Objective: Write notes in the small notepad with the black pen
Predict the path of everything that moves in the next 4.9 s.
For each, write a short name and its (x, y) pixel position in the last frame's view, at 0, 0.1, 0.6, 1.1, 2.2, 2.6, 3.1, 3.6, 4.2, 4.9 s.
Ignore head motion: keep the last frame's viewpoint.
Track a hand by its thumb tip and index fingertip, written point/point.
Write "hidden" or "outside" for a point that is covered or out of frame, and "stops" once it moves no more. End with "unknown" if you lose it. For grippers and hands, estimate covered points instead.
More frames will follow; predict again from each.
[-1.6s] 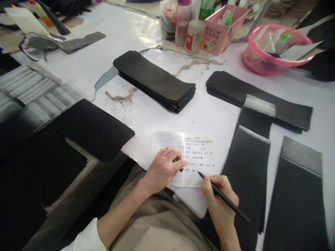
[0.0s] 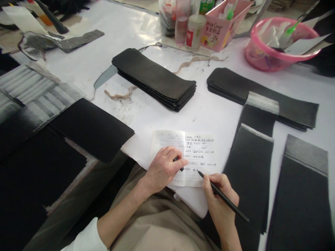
black pen: (224, 197) (225, 197) (225, 197) (225, 196) (226, 196) (226, 198) (232, 199) (227, 197) stops

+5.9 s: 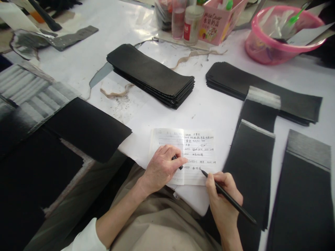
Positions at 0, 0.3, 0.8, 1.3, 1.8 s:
black pen: (229, 197) (229, 197) (241, 198) (244, 194) (242, 191)
right hand: (209, 175)/(212, 183) (209, 176)/(213, 183) (219, 175)/(221, 184) (224, 174)/(223, 182) (227, 175)/(222, 180)

